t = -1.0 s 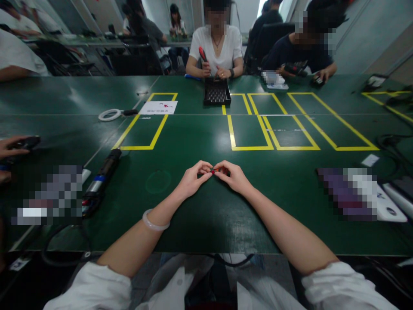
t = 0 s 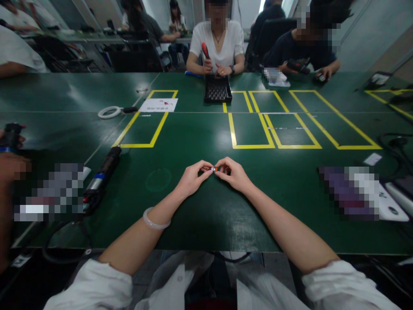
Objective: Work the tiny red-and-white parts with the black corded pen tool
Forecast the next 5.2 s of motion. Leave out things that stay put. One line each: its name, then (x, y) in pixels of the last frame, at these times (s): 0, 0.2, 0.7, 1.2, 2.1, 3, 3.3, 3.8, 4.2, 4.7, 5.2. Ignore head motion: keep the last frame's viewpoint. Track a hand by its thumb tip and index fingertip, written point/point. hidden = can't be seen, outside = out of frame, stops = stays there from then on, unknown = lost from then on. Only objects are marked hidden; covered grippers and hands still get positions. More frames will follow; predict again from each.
black corded pen tool with blue band: (100, 176) (100, 176) (100, 176) (99, 177) (157, 165) (221, 154) (221, 154) (222, 155) (216, 155) (153, 164) (110, 167)
tiny red-and-white part: (214, 169) (214, 169) (214, 170) (213, 171) (212, 173) (211, 170) (209, 169) (209, 169) (204, 170) (143, 185) (103, 189)
left hand: (213, 171)/(214, 169) (213, 170)/(213, 166) (173, 172)/(175, 160) (91, 208)/(81, 202) (150, 194)/(145, 184) (206, 177)/(207, 165) (207, 177)/(208, 164) (212, 175)/(206, 169) (203, 174)/(197, 167) (144, 188)/(134, 185) (106, 190)/(90, 190)

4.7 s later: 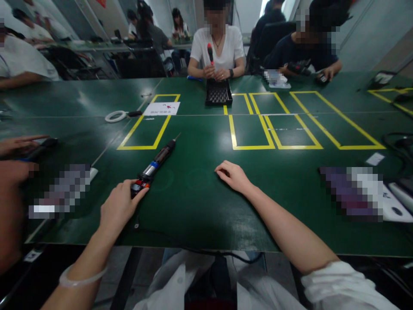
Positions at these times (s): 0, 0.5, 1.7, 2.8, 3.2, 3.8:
black corded pen tool with blue band: (155, 164) (115, 167) (113, 164) stops
tiny red-and-white part: (146, 185) (109, 188) (210, 163) (215, 168) stops
left hand: (147, 188)/(138, 185) (112, 189)/(97, 189) (210, 164)/(211, 162) (217, 171)/(215, 167) stops
right hand: (219, 172)/(216, 174) (218, 173)/(216, 175) (219, 172)/(215, 168) (218, 173)/(217, 168) stops

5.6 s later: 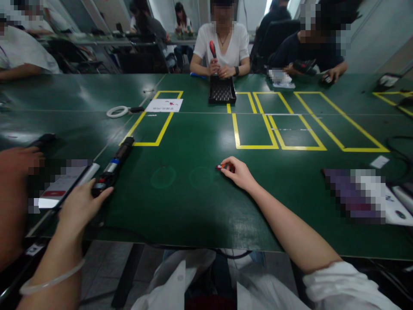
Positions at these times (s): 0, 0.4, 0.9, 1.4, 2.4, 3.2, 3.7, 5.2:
black corded pen tool with blue band: (114, 161) (119, 159) (183, 149) (228, 150) (228, 151) (191, 157) (131, 162) (118, 161)
tiny red-and-white part: (219, 167) (218, 167) (217, 169) (220, 168) (216, 165) (179, 176) (124, 183) (219, 159)
left hand: (108, 188)/(98, 182) (117, 185)/(110, 179) (175, 173)/(172, 164) (212, 171)/(215, 160) (218, 171)/(213, 163) (180, 179)/(173, 173) (126, 185)/(113, 185) (220, 162)/(222, 155)
right hand: (222, 170)/(221, 167) (221, 170)/(221, 167) (220, 173)/(220, 168) (223, 170)/(222, 169) (221, 169)/(219, 169) (224, 169)/(220, 168) (223, 170)/(220, 170) (223, 169)/(221, 158)

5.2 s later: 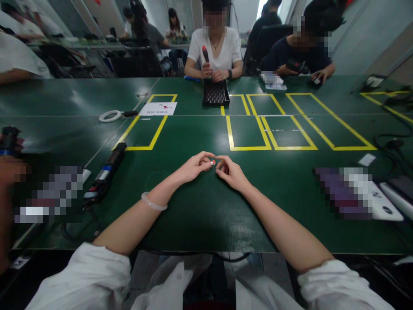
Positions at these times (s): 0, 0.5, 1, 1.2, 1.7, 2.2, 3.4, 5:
black corded pen tool with blue band: (106, 168) (106, 168) (106, 168) (106, 168) (106, 168) (106, 168) (106, 168) (118, 166)
tiny red-and-white part: (213, 162) (213, 169) (213, 169) (214, 168) (214, 168) (214, 168) (213, 170) (211, 172)
left hand: (214, 164)/(216, 158) (213, 173)/(212, 167) (214, 173)/(212, 169) (213, 173)/(212, 169) (214, 172)/(212, 167) (214, 171)/(212, 168) (212, 174)/(212, 169) (116, 193)/(107, 187)
right hand: (217, 171)/(215, 160) (216, 173)/(216, 169) (216, 173)/(216, 170) (216, 173)/(215, 169) (215, 171)/(215, 169) stops

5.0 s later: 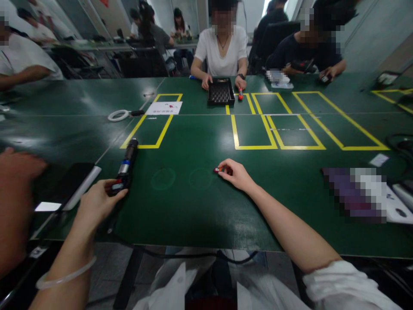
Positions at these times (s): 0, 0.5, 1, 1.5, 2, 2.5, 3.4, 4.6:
black corded pen tool with blue band: (127, 163) (187, 151) (224, 149) (224, 150) (224, 150) (225, 150) (189, 158) (120, 170)
tiny red-and-white part: (216, 171) (217, 170) (221, 166) (217, 168) (215, 165) (214, 165) (177, 177) (116, 192)
left hand: (124, 189)/(116, 183) (181, 177)/(178, 168) (210, 172)/(212, 162) (211, 173)/(212, 163) (215, 173)/(212, 164) (216, 169)/(211, 163) (178, 180)/(172, 174) (119, 193)/(111, 192)

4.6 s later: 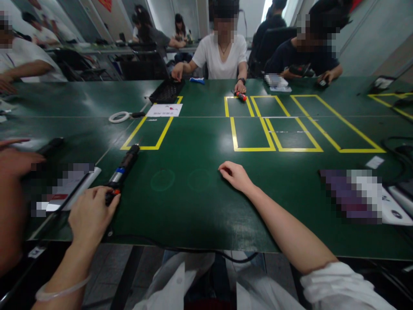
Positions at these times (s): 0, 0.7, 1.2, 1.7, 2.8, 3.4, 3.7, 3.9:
tiny red-and-white part: (116, 192) (187, 161) (219, 168) stops
left hand: (118, 193)/(111, 192) (189, 164)/(190, 161) (220, 168)/(221, 157) (216, 164)/(218, 164) (219, 168)/(218, 166) stops

